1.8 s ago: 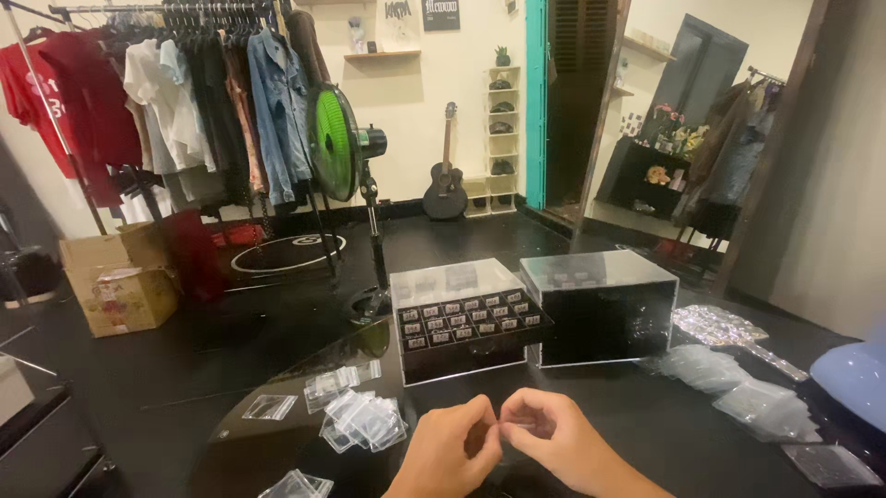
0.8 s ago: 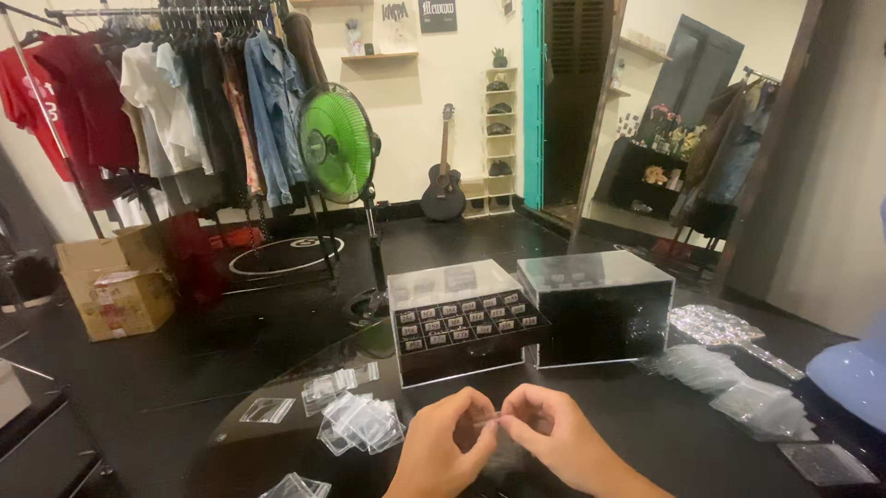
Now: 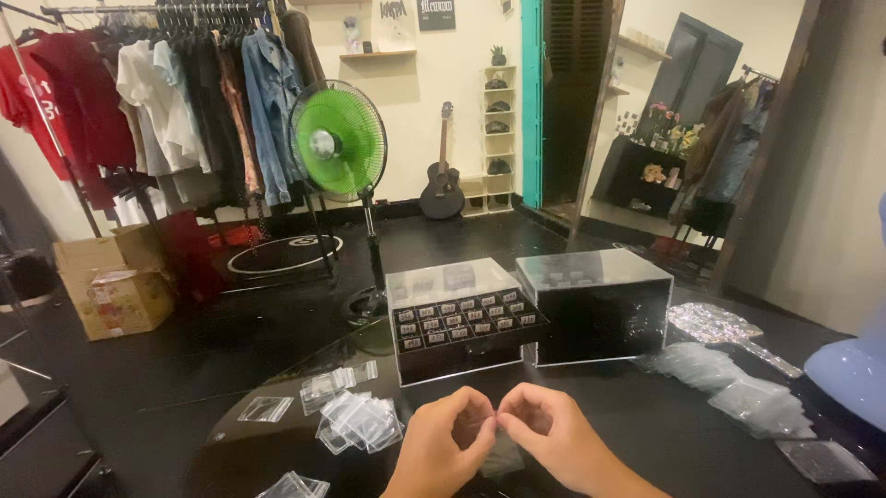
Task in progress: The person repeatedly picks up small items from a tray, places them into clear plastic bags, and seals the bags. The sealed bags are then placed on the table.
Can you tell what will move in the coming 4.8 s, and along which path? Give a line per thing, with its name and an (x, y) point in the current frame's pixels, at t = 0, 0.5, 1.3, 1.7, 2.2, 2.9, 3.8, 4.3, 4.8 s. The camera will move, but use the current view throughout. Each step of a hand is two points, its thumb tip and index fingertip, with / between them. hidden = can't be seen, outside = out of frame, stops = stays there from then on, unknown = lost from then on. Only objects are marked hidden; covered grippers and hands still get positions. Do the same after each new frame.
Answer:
small clear zip bag: (500, 445) (503, 432) (524, 407) (683, 357) hidden hidden hidden hidden hidden
small clear zip bag: hidden hidden hidden hidden hidden (335, 400) (465, 399) (493, 447) (497, 462)
left hand: (492, 425)/(489, 427) (491, 411)/(488, 428) (487, 407)/(492, 400) (488, 428)/(486, 430) (431, 420)/(415, 436) (341, 416)/(334, 401) (455, 398)/(460, 387) (497, 426)/(497, 422) (476, 442)/(497, 434)
right hand: (499, 416)/(501, 428) (511, 406)/(518, 416) (532, 394)/(530, 388) (688, 334)/(685, 337) (640, 334)/(646, 352) (549, 415)/(575, 427) (513, 406)/(504, 403) (502, 418)/(501, 432) (502, 438)/(510, 449)

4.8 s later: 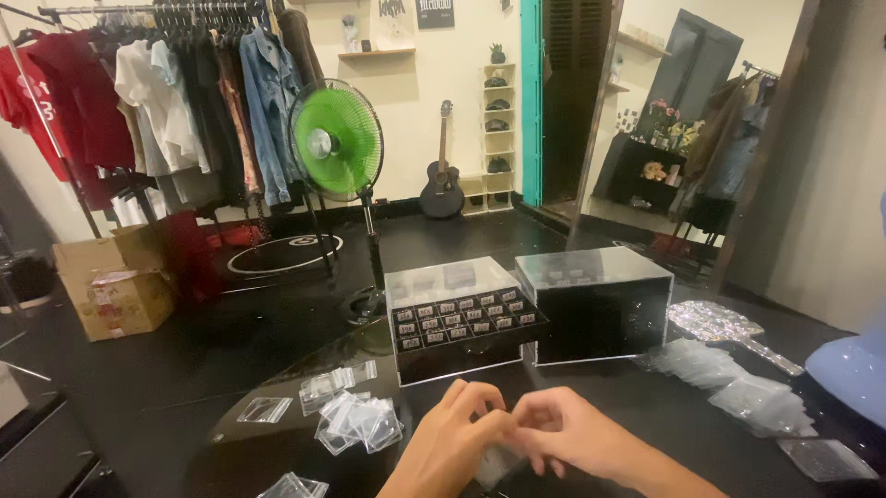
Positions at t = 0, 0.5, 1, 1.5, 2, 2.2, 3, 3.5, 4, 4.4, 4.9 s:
small clear zip bag: (498, 458) (504, 444) (496, 430) (496, 426) (490, 424) (483, 415) (492, 419) (510, 450) (509, 450) (506, 449) (506, 441)
left hand: (478, 439)/(498, 430) (522, 456)/(515, 424) (506, 439)/(503, 407) (503, 438)/(499, 409) (502, 434)/(491, 414) (499, 422)/(482, 405) (512, 432)/(493, 410) (502, 427)/(496, 436) (499, 427)/(490, 440) (496, 424)/(496, 430) (491, 421)/(485, 432)
right hand: (503, 435)/(511, 445) (502, 435)/(521, 436) (522, 388)/(531, 392) (487, 329)/(484, 331) (485, 328)/(489, 331) (490, 326)/(497, 332) (513, 396)/(508, 402) (513, 420)/(513, 432) (506, 423)/(510, 433) (504, 421)/(503, 434) (508, 411)/(507, 425)

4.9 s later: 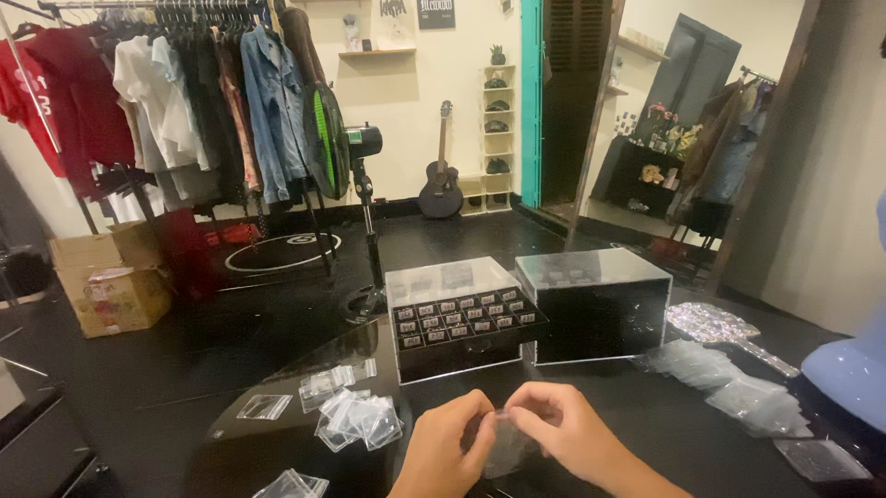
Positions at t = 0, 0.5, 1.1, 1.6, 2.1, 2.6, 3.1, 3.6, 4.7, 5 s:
small clear zip bag: hidden hidden hidden hidden hidden hidden hidden hidden (335, 402) (337, 370)
left hand: (492, 421)/(486, 432) (499, 427)/(488, 437) (488, 421)/(487, 435) (488, 423)/(497, 424) (490, 429)/(492, 436) (501, 424)/(498, 430) (499, 417)/(490, 431) (497, 411)/(491, 388) (353, 415)/(332, 410) (334, 372)/(339, 361)
right hand: (509, 412)/(508, 425) (508, 418)/(507, 435) (515, 416)/(508, 428) (524, 416)/(527, 428) (517, 428)/(508, 435) (513, 425)/(507, 435) (511, 421)/(517, 434) (511, 408)/(505, 411) (613, 353)/(611, 368) (579, 378)/(579, 394)

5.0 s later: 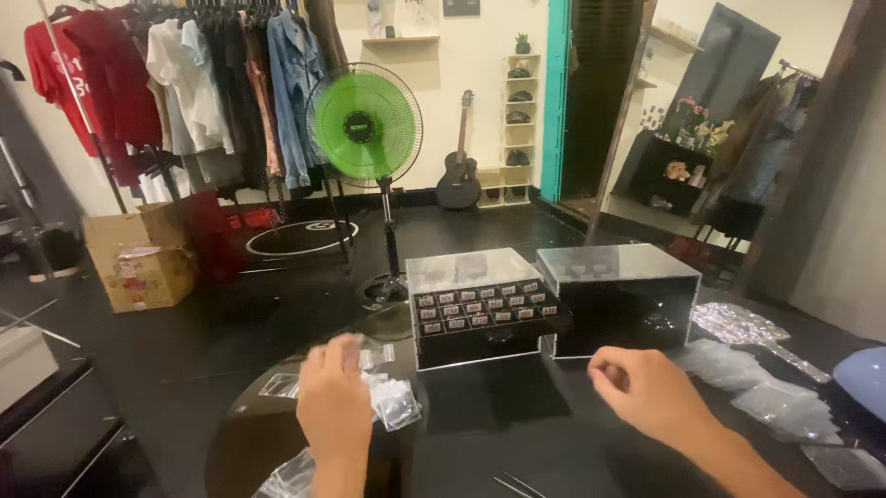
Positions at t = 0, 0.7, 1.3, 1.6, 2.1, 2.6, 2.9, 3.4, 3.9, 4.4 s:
small clear zip bag: (354, 354) (521, 419) (521, 445) (529, 444) (519, 432) (508, 417) (507, 417) (503, 414) (500, 415) (509, 423)
left hand: (351, 356)/(356, 345) (514, 413)/(525, 411) (509, 431)/(534, 446) (537, 453)/(536, 432) (530, 437)/(526, 412) (517, 423)/(507, 409) (513, 422)/(506, 410) (512, 422)/(500, 409) (516, 426)/(497, 414) (524, 434)/(506, 413)
right hand: (597, 375)/(597, 390) (534, 415)/(532, 438) (525, 445)/(528, 448) (534, 425)/(551, 433) (523, 419)/(555, 433) (511, 315)/(515, 319) (513, 320)/(505, 323) (510, 319)/(505, 322) (511, 399)/(515, 407) (520, 417)/(512, 420)

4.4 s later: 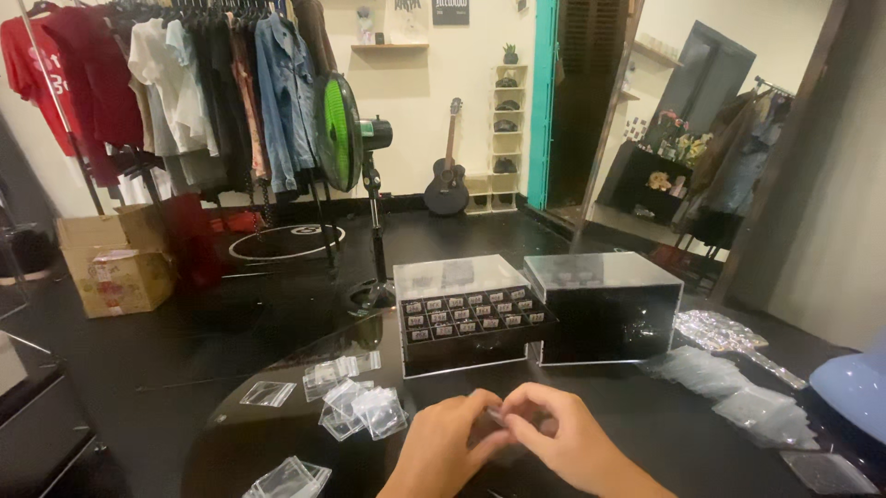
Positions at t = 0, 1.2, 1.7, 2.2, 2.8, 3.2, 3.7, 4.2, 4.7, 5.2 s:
small clear zip bag: (500, 427) (503, 445) (504, 447) (503, 435) (503, 449) (504, 447) (503, 444) (503, 442) (506, 438) (680, 351)
left hand: (514, 438)/(496, 417) (496, 428)/(488, 440) (496, 431)/(488, 435) (492, 421)/(484, 424) (493, 434)/(490, 439) (497, 431)/(489, 441) (494, 428)/(491, 440) (496, 419)/(483, 435) (498, 420)/(499, 424) (480, 425)/(479, 431)
right hand: (510, 421)/(503, 424) (507, 423)/(507, 432) (510, 429)/(509, 439) (513, 417)/(513, 429) (514, 426)/(511, 442) (508, 428)/(502, 433) (509, 421)/(508, 428) (511, 419)/(510, 424) (511, 413)/(513, 422) (675, 318)/(680, 326)

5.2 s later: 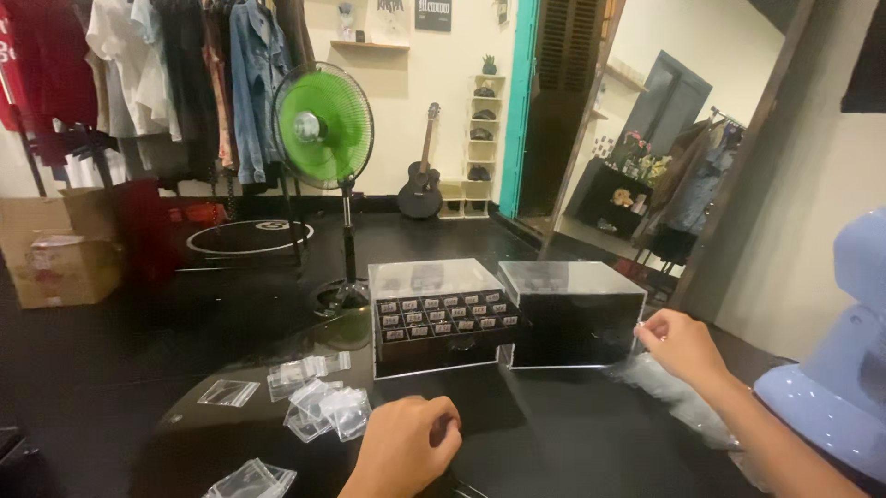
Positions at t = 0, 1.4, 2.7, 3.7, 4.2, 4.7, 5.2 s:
small clear zip bag: hidden (307, 383) (484, 445) (474, 431) (470, 429) (465, 418) (466, 417)
left hand: (452, 427)/(450, 433) (314, 384)/(314, 382) (500, 452)/(491, 432) (483, 439)/(480, 411) (478, 442)/(475, 415) (479, 431)/(465, 408) (491, 433)/(472, 411)
right hand: (638, 328)/(642, 335) (523, 415)/(536, 431) (494, 428)/(492, 441) (475, 320)/(479, 324) (480, 326)/(476, 336) (473, 389)/(480, 393) (479, 424)/(479, 419)

